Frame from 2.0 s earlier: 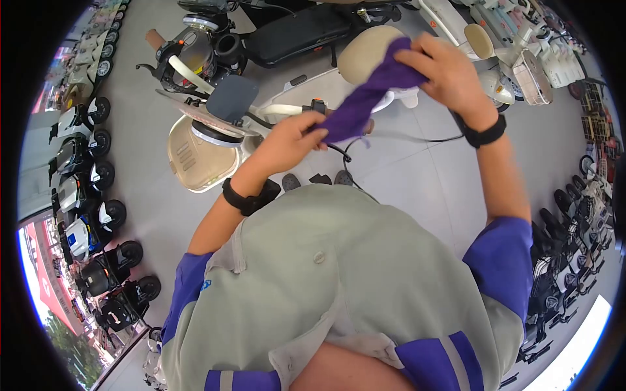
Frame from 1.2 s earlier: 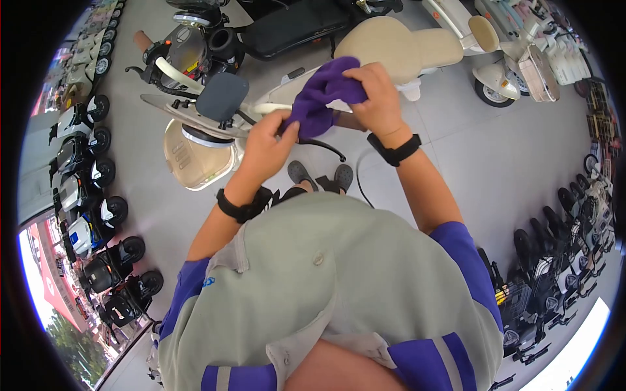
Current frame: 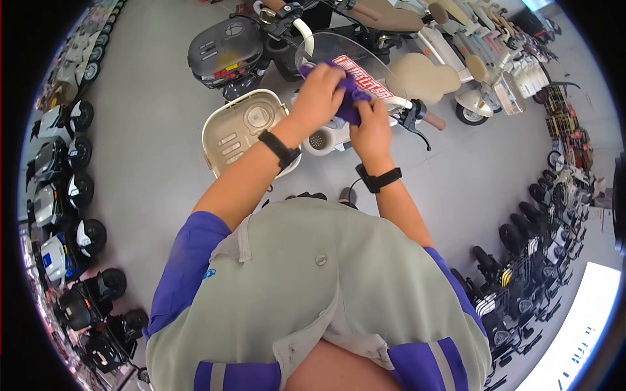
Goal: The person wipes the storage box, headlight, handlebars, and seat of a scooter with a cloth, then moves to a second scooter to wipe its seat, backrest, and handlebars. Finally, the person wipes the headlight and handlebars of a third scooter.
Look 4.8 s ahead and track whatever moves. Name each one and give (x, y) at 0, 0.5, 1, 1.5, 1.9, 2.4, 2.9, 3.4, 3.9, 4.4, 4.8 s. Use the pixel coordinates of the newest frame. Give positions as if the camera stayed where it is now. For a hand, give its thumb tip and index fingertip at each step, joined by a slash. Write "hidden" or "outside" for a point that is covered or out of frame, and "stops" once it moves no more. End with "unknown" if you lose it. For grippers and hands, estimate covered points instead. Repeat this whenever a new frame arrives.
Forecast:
purple cloth: (349, 96) (349, 66) (355, 79) (358, 80) (343, 72) (257, 81) (277, 78) (305, 53) (283, 82) (299, 72) (319, 69)
left hand: (339, 88)/(342, 76) (340, 79)/(341, 61) (336, 75)/(338, 66) (336, 95)/(348, 77) (314, 71)/(321, 53) (248, 81)/(249, 69) (269, 79)/(276, 67) (303, 38)/(320, 26) (270, 68)/(280, 55) (294, 52)/(300, 44) (311, 52)/(314, 38)
right hand: (356, 123)/(357, 108) (355, 96)/(359, 74) (368, 90)/(367, 69) (366, 98)/(370, 76) (359, 100)/(362, 81) (276, 97)/(270, 80) (282, 98)/(277, 81) (297, 81)/(296, 57) (290, 119)/(286, 102) (300, 110)/(297, 94) (326, 98)/(327, 79)

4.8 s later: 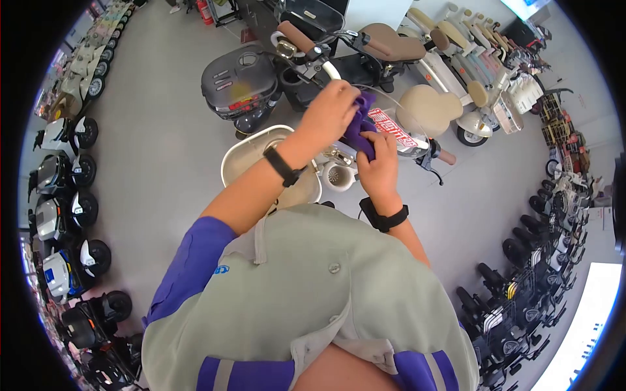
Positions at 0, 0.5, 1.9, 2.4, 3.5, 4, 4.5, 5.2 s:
purple cloth: (360, 124) (365, 123) (341, 121) (333, 122) (407, 195) (412, 160) (421, 153) (409, 167)
left hand: (352, 107)/(357, 94) (350, 111)/(345, 100) (349, 111)/(357, 112) (343, 103)/(347, 105) (393, 178)/(396, 164) (394, 178)/(402, 169) (387, 178)/(393, 169) (380, 183)/(383, 174)
right hand: (364, 151)/(366, 134) (395, 157)/(393, 143) (344, 160)/(352, 143) (331, 162)/(338, 150) (429, 206)/(430, 201) (416, 106)/(411, 104) (429, 112)/(419, 117) (436, 131)/(428, 138)

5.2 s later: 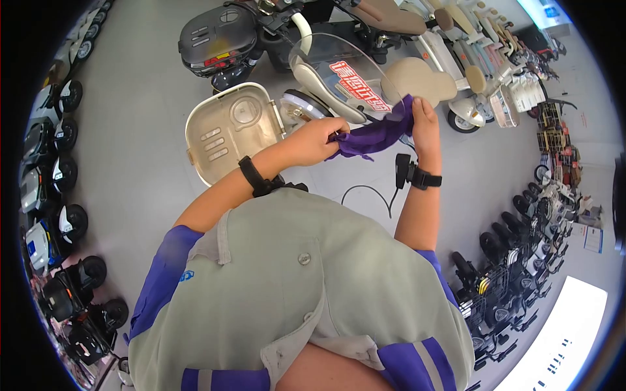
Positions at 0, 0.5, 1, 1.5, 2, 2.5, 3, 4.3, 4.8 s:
purple cloth: (379, 134) (390, 124) (391, 123) (357, 108) (332, 108) (311, 93) (301, 140) (300, 92) (305, 108)
left hand: (339, 147)/(345, 138) (349, 142)/(358, 132) (348, 148)/(353, 137) (288, 89)/(285, 75) (322, 116)/(331, 106) (288, 74)/(284, 67) (278, 135)/(281, 122) (257, 56)/(266, 48) (263, 61)/(267, 55)
right hand: (416, 99)/(407, 105) (397, 77)/(391, 78) (401, 71)/(392, 70) (437, 127)/(436, 118) (342, 137)/(340, 125) (331, 127)/(335, 106) (323, 155)/(327, 138) (356, 125)/(355, 124) (360, 144)/(359, 144)

